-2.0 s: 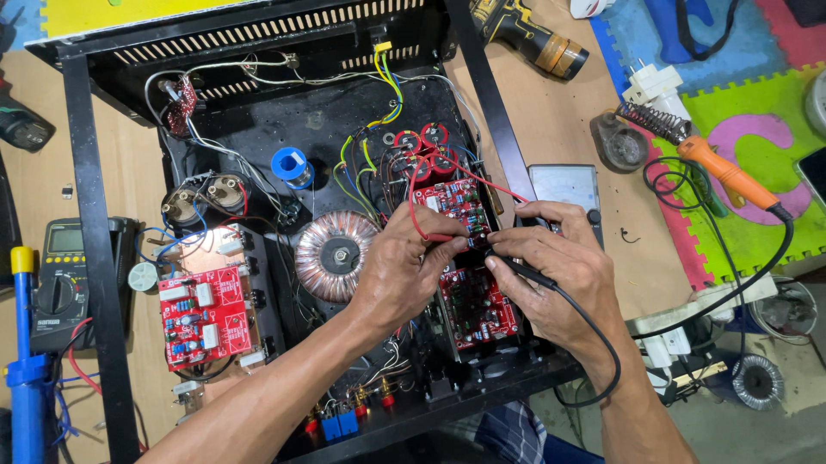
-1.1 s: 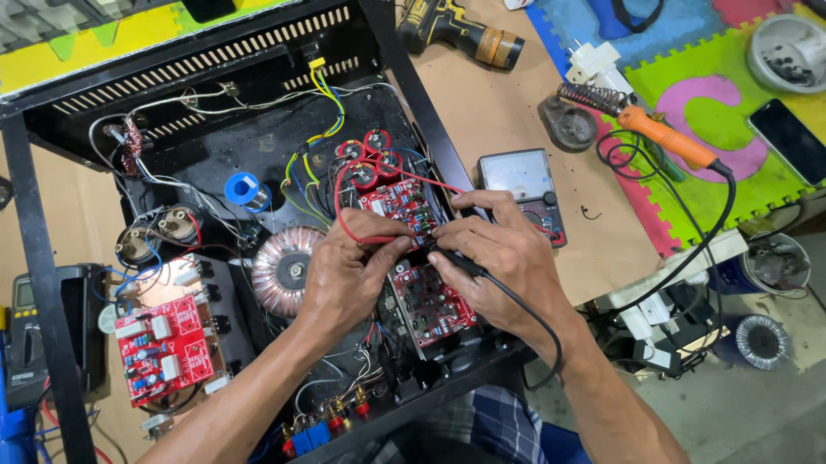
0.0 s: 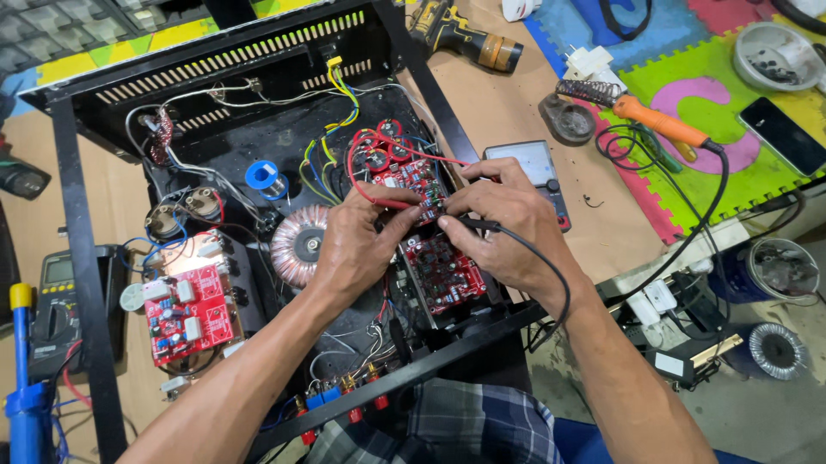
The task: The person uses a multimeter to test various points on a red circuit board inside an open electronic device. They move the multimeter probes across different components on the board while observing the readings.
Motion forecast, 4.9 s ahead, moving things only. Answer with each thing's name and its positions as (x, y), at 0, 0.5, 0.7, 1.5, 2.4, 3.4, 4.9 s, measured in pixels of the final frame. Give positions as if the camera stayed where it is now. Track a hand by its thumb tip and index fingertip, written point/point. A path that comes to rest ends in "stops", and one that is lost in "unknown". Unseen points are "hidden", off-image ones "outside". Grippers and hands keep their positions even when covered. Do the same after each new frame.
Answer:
red multimeter probe: (396, 205) (390, 202) (393, 203) (390, 203) (392, 204) (378, 192) (393, 191)
black multimeter probe: (475, 223) (478, 221) (474, 220) (472, 219) (474, 218) (477, 211) (460, 201)
left hand: (417, 213)/(420, 200) (410, 205)/(414, 196) (410, 205)/(416, 197) (413, 206)/(416, 198) (412, 205)/(416, 197) (400, 192)/(406, 185) (409, 192)/(415, 189)
right hand: (447, 219)/(449, 218) (441, 217)/(443, 213) (440, 214)/(442, 213) (439, 212)/(443, 211) (440, 212)/(443, 211) (436, 207)/(436, 200) (426, 205)/(428, 193)

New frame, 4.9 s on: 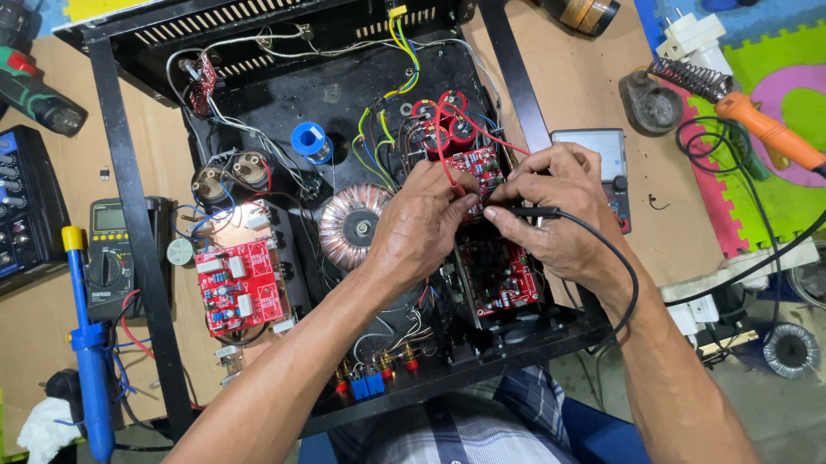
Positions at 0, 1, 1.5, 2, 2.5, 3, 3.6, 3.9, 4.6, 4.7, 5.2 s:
red multimeter probe: (460, 191) (462, 191) (458, 192) (446, 187) (450, 203) (451, 203) (451, 203) (451, 203) (452, 199) (447, 191) (443, 155)
black multimeter probe: (532, 211) (532, 213) (533, 212) (545, 207) (531, 206) (534, 207) (534, 207) (533, 207) (543, 207) (548, 204) (541, 154)
left hand: (477, 195)/(483, 191) (476, 197)/(483, 193) (475, 197)/(483, 190) (469, 190)/(479, 185) (477, 201)/(481, 193) (476, 200)/(481, 190) (475, 200)/(482, 190) (475, 199)/(482, 189) (475, 201)/(478, 185) (469, 195)/(473, 179) (465, 167)/(468, 161)
right hand: (492, 210)/(496, 196) (493, 211)/(494, 200) (495, 210)/(494, 201) (505, 196)/(506, 192) (499, 192)/(497, 186) (499, 192)/(499, 188) (499, 193)/(500, 188) (498, 193)/(499, 188) (504, 195)/(507, 189) (502, 189)/(507, 181) (505, 142)/(509, 153)

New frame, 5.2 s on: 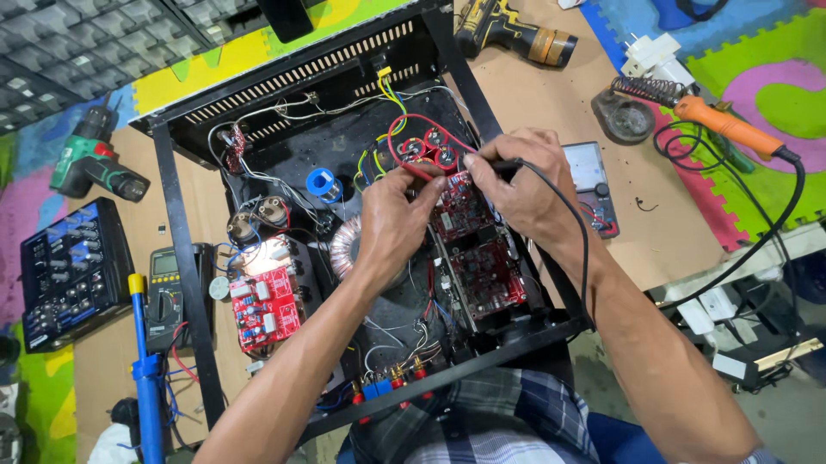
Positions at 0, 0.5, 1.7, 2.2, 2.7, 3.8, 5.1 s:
red multimeter probe: (421, 174) (425, 188) stops
black multimeter probe: (503, 164) (497, 179) stops
right hand: (470, 157)/(476, 166) (465, 172)/(474, 182) stops

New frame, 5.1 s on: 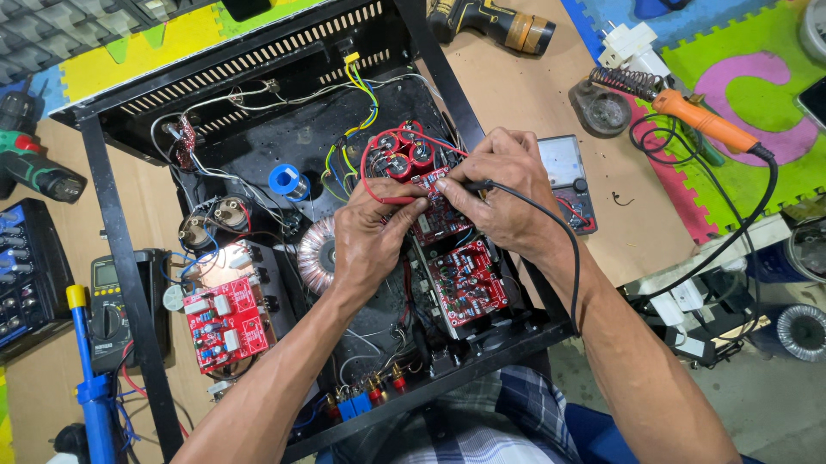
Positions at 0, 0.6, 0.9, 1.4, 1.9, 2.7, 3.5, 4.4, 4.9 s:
left hand: (423, 200)/(424, 193) (419, 191)/(420, 184) (428, 188)/(427, 177) (430, 191)/(433, 181) (430, 190)/(434, 185) (429, 191)/(430, 182) (421, 185)/(425, 177) (430, 191)/(435, 180) (432, 187)/(438, 180)

